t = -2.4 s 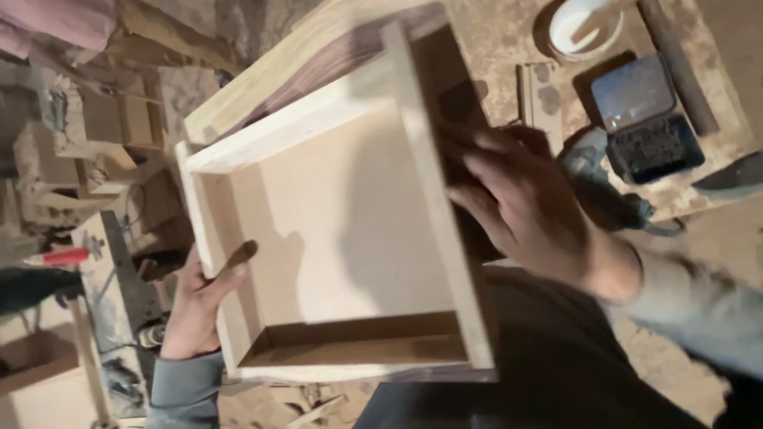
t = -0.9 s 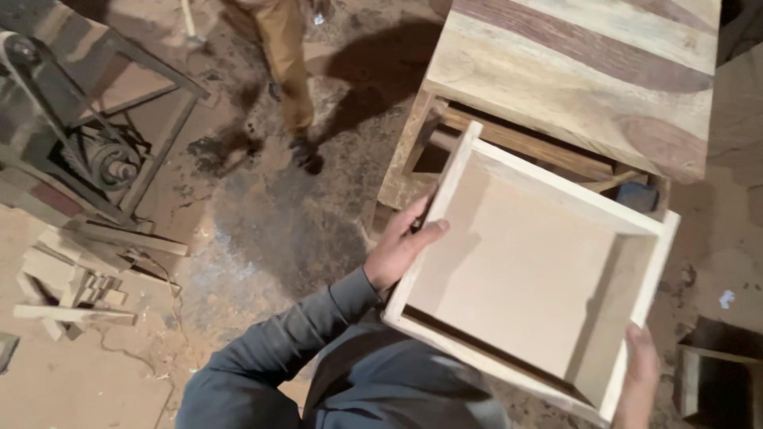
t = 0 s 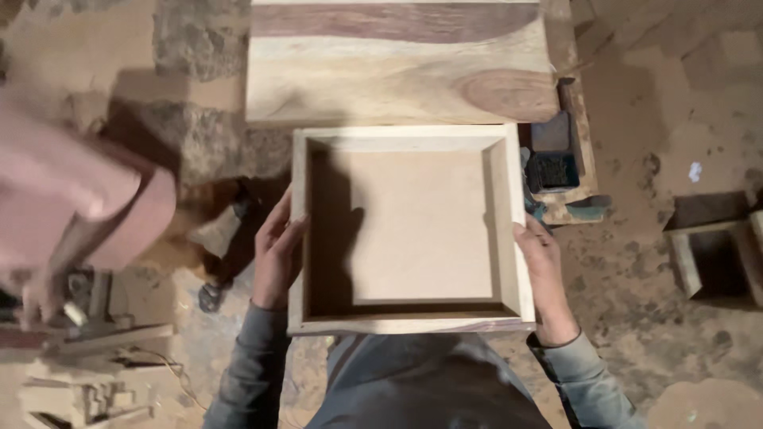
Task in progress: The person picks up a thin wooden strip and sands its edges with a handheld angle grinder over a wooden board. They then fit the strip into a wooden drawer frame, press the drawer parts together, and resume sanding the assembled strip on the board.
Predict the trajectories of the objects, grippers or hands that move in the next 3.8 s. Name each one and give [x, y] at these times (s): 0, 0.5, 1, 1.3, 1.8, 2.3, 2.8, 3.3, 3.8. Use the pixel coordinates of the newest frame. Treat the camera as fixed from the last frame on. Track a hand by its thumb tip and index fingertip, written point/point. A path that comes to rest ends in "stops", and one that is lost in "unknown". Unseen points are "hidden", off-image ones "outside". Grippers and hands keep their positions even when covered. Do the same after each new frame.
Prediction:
light wooden drawer: [411, 229] [382, 225] [371, 212] [364, 214] [356, 211] [369, 218] [414, 225] [424, 184] [421, 176]
left hand: [302, 222]/[297, 184] [270, 206]/[271, 179] [264, 194]/[271, 175] [251, 196]/[260, 178] [239, 189]/[252, 174] [254, 198]/[263, 177] [307, 197]/[301, 168] [327, 190]/[320, 145] [342, 186]/[322, 145]
right hand: [517, 226]/[504, 209] [487, 219]/[484, 193] [472, 207]/[472, 181] [457, 206]/[468, 185] [450, 197]/[459, 192] [462, 206]/[464, 177] [517, 218]/[514, 198] [560, 187]/[562, 181] [574, 182]/[576, 173]

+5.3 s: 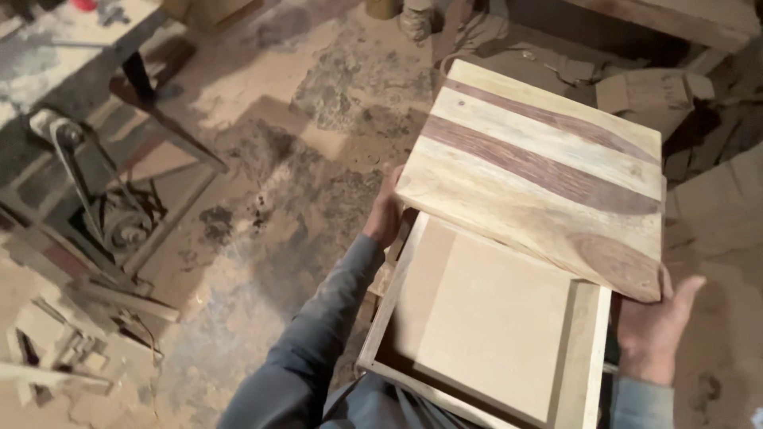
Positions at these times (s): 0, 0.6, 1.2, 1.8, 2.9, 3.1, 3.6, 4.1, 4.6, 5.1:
light wooden drawer: [491, 319] [491, 319] [473, 314] [470, 283] [454, 260] [444, 254] [457, 256] [453, 262] [457, 254] [459, 253]
left hand: [389, 165]/[421, 165] [389, 194]/[395, 195] [379, 301]/[375, 257] [372, 239]/[378, 227] [330, 196]/[330, 202] [326, 192]/[327, 201] [338, 197]/[340, 206] [321, 225]/[331, 226] [341, 204]/[348, 207] [355, 199]/[360, 198]
right hand: [698, 281]/[642, 252] [643, 278]/[653, 246] [549, 389]/[569, 357] [541, 324]/[567, 309] [515, 328]/[559, 302] [500, 318]/[537, 290] [506, 318]/[552, 291] [511, 329]/[540, 312] [520, 306]/[549, 292] [518, 290]/[540, 286]

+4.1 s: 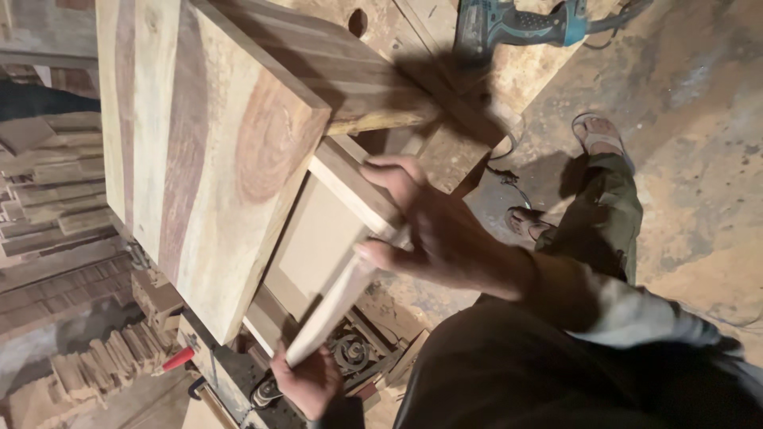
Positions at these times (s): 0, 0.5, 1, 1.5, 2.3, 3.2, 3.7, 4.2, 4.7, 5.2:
light wooden drawer: [316, 244] [304, 243] [303, 242] [331, 235] [310, 230] [320, 220] [337, 176] [308, 164] [313, 145] [308, 145]
left hand: [278, 347]/[291, 321] [258, 330]/[272, 306] [251, 321]/[262, 297] [317, 319]/[269, 312] [297, 296]/[259, 290] [265, 318]/[270, 302] [302, 257]/[299, 247] [275, 258]/[277, 221] [266, 247]/[283, 208] [269, 217]/[272, 195]
right hand: [367, 252]/[371, 179] [345, 226]/[345, 158] [335, 207]/[333, 177] [382, 227]/[345, 132] [347, 199]/[357, 103] [385, 160]/[385, 125] [352, 66]/[395, 9] [321, 86]/[314, 55] [334, 78]/[336, 20] [314, 78]/[313, 31]

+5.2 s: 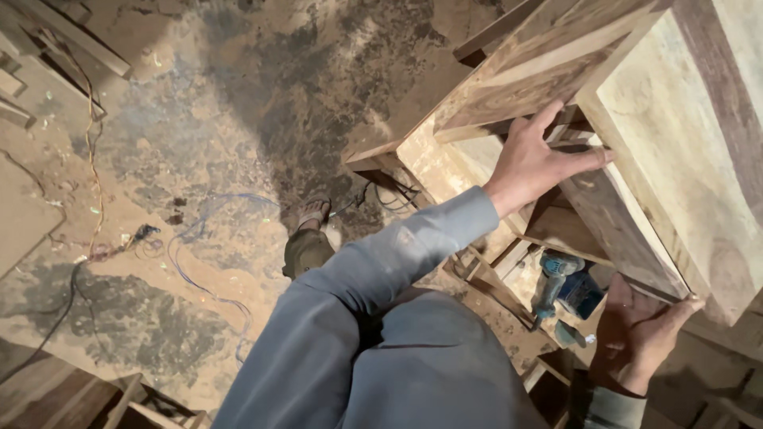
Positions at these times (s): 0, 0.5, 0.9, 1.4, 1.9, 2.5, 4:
light wooden drawer: [622, 217] [623, 221] [590, 221] [578, 232] [570, 236] [578, 221] [552, 276]
left hand: [606, 167]/[562, 98] [604, 166]/[553, 104] [540, 135]/[518, 88] [501, 100]/[497, 90] [500, 99]/[482, 82] [593, 206]/[669, 177] [576, 278]/[623, 234]
right hand: [705, 308]/[681, 259] [698, 301]/[670, 254] [661, 296]/[632, 265] [625, 300]/[620, 281] [588, 292]/[568, 247] [559, 207]/[544, 211] [509, 362]/[486, 337]

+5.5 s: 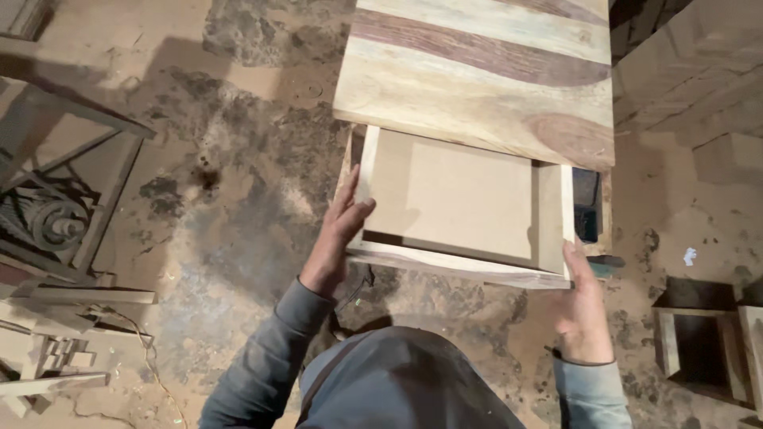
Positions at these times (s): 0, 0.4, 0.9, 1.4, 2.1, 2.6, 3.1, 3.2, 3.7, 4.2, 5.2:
light wooden drawer: [465, 200] [447, 206] [417, 198] [422, 199] [438, 203] [455, 209] [456, 222] [457, 223] [484, 274] [519, 313] [525, 316]
left hand: [367, 207]/[357, 169] [349, 201]/[360, 171] [319, 165]/[322, 158] [310, 165]/[317, 164] [341, 164]/[343, 151] [365, 160]/[354, 134] [366, 207]/[356, 171] [359, 215]/[358, 183] [410, 287]/[411, 241] [477, 339]/[486, 283] [495, 314]/[479, 232]
right hand: [569, 246]/[554, 225] [543, 247]/[531, 221] [510, 230]/[504, 198] [496, 227]/[529, 197] [529, 209]/[524, 185] [546, 197]/[533, 188] [549, 233]/[540, 222] [549, 241]/[541, 228] [567, 288]/[556, 269] [580, 327]/[577, 299] [579, 331]/[576, 304]

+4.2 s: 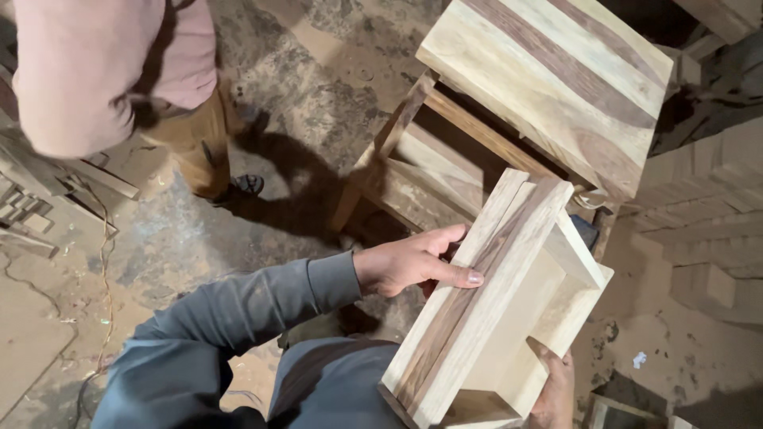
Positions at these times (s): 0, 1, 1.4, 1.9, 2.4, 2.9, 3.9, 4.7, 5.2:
light wooden drawer: [501, 304] [507, 304] [504, 303] [511, 303] [519, 295] [519, 298] [503, 303] [470, 324] [472, 320]
left hand: [476, 281]/[493, 250] [503, 261]/[506, 201] [522, 246]/[550, 191] [504, 286]/[529, 239] [429, 386]/[470, 306] [428, 373]/[470, 295] [500, 192]/[501, 189] [408, 214]/[424, 219] [403, 212]/[417, 212]
right hand: [542, 349]/[546, 327] [541, 350]/[544, 329] [537, 348]/[541, 325] [540, 360]/[542, 340] [540, 361]/[539, 345] [547, 363]/[551, 340] [547, 362]/[555, 341] [599, 329]/[610, 296] [607, 337]/[625, 305]

